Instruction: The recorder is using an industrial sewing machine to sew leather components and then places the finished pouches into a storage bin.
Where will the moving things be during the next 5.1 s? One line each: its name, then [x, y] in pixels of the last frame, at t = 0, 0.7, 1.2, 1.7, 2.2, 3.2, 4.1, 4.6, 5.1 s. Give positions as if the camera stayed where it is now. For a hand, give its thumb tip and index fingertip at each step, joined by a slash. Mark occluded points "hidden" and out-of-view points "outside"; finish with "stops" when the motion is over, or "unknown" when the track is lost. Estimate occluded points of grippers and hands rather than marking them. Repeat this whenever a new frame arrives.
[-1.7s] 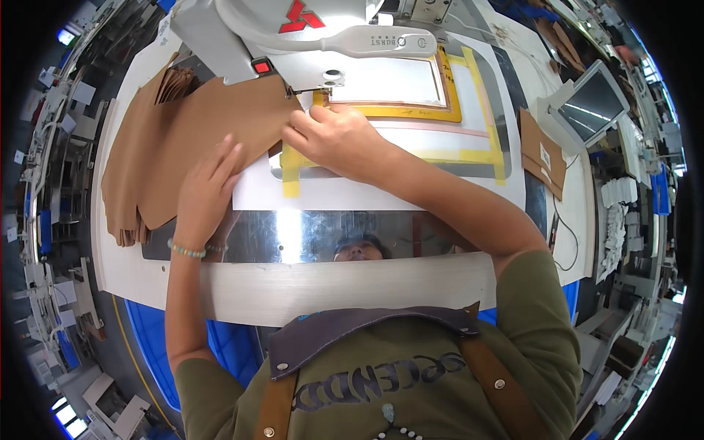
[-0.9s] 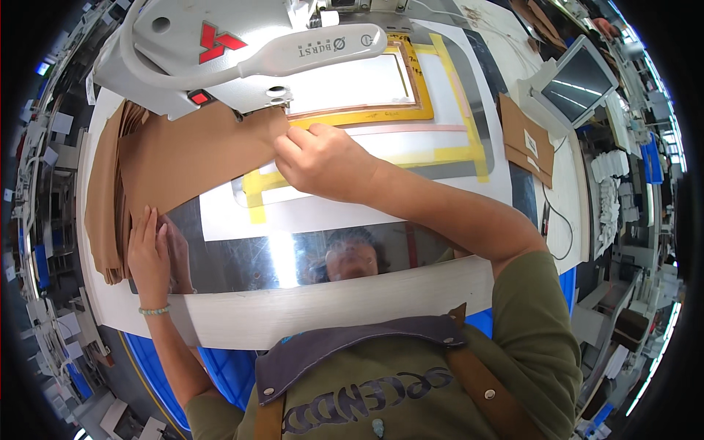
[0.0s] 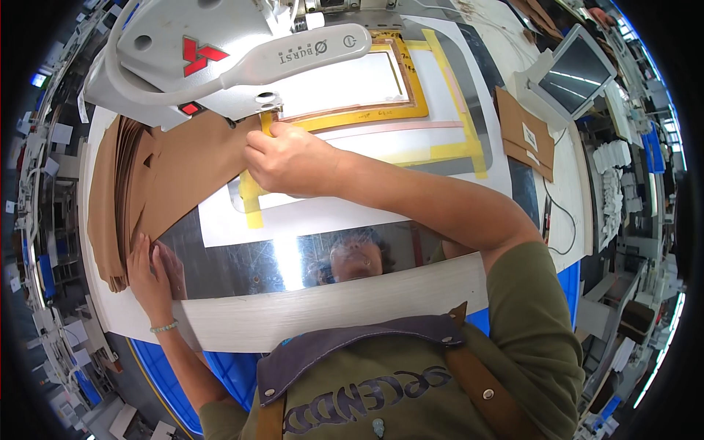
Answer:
large brown leather panel: [196, 167] [310, 97] [347, 84] [347, 84] [346, 85] [340, 86] [358, 83] [363, 87] [369, 93]
small brown pocket piece with white label: [526, 133] [526, 133] [526, 133] [526, 133] [526, 133] [526, 133] [526, 133] [515, 126] [373, 41]
left hand: [152, 250]/[143, 235] [210, 192]/[209, 157] [235, 168]/[236, 132] [232, 178]/[235, 141] [232, 175]/[233, 143] [239, 179]/[232, 147] [226, 173]/[227, 142] [216, 180]/[218, 148] [215, 159]/[222, 129]
right hand: [271, 165]/[276, 165] [408, 138]/[409, 140] [454, 136]/[457, 109] [437, 150]/[446, 111] [452, 136]/[453, 107] [450, 141]/[446, 115] [437, 140]/[439, 115] [520, 125]/[518, 123] [385, 39]/[376, 24]

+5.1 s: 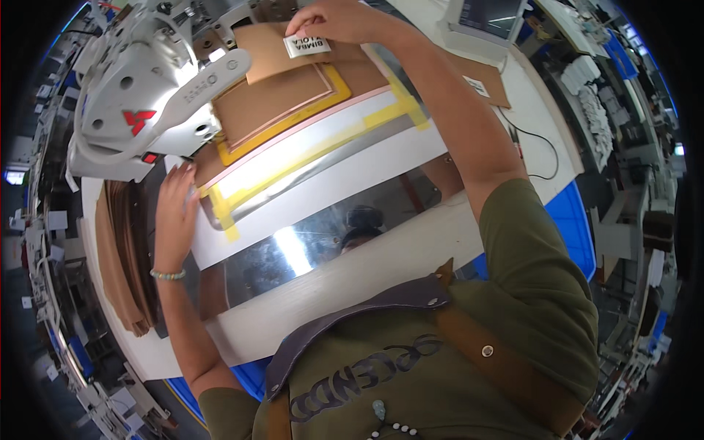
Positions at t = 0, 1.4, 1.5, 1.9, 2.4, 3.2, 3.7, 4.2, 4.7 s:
small brown pocket piece with white label: [286, 49] [250, 112] [251, 112] [264, 102] [267, 98] [276, 89] [268, 92] [273, 93] [274, 95]
left hand: [192, 196]/[191, 169] [194, 150]/[192, 136] [184, 156]/[178, 143] [212, 134]/[213, 112] [216, 133]/[208, 111] [218, 129]/[218, 114] [199, 140]/[197, 128] [207, 138]/[209, 129] [201, 147]/[198, 132]
right hand: [297, 42]/[286, 33] [267, 93]/[260, 99] [264, 91]/[260, 98] outside [416, 23]/[423, 12] [256, 124]/[233, 137] [242, 135]/[229, 141] [256, 122]/[239, 130] [256, 130]/[237, 140]

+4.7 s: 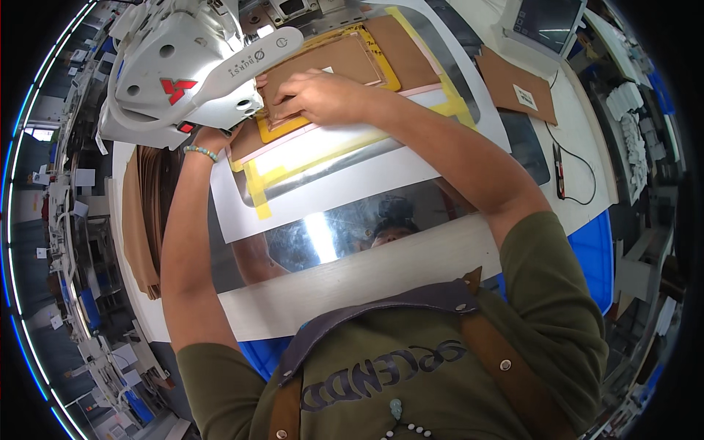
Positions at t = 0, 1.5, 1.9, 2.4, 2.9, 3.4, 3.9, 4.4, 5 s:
small brown pocket piece with white label: [321, 77] [320, 91] [326, 110] [337, 124] [336, 121] [335, 121] [324, 126] [299, 135] [265, 150]
left hand: [241, 121]/[239, 106] [237, 115]/[235, 103] [230, 140]/[239, 132] [260, 167]/[268, 151] [305, 155]/[306, 126] [312, 153]/[307, 123] [308, 151]/[302, 122] [312, 153]/[304, 126] [300, 149]/[296, 123]
right hand: [300, 110]/[279, 118] [299, 100]/[280, 105] [305, 117]/[288, 121] [378, 88]/[365, 87] [399, 104]/[374, 88] [397, 102]/[374, 85] [386, 105]/[367, 90] [355, 115]/[341, 103] [320, 130]/[307, 117]

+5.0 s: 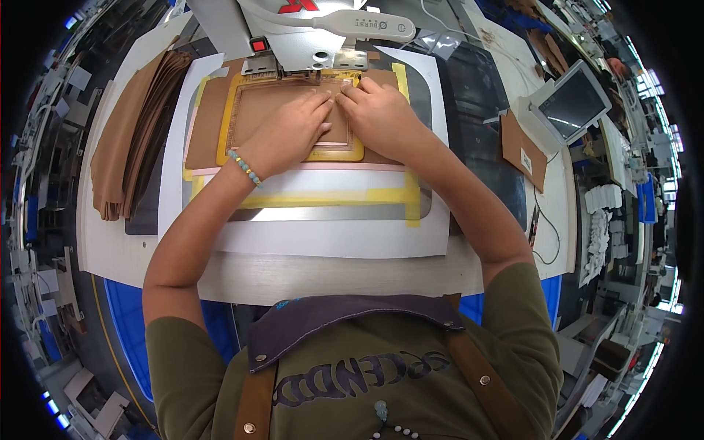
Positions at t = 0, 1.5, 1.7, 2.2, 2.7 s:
small brown pocket piece with white label: [292, 112] [268, 115] [268, 109] [269, 94] [273, 76]
left hand: [326, 125]/[332, 101] [292, 157]/[305, 139] [290, 150]/[306, 134] [291, 130]/[307, 117] [300, 107]/[303, 97]
right hand: [349, 117]/[344, 101] [330, 138]/[313, 123] [348, 133]/[321, 117] [385, 110]/[369, 94] [385, 108]/[374, 98]

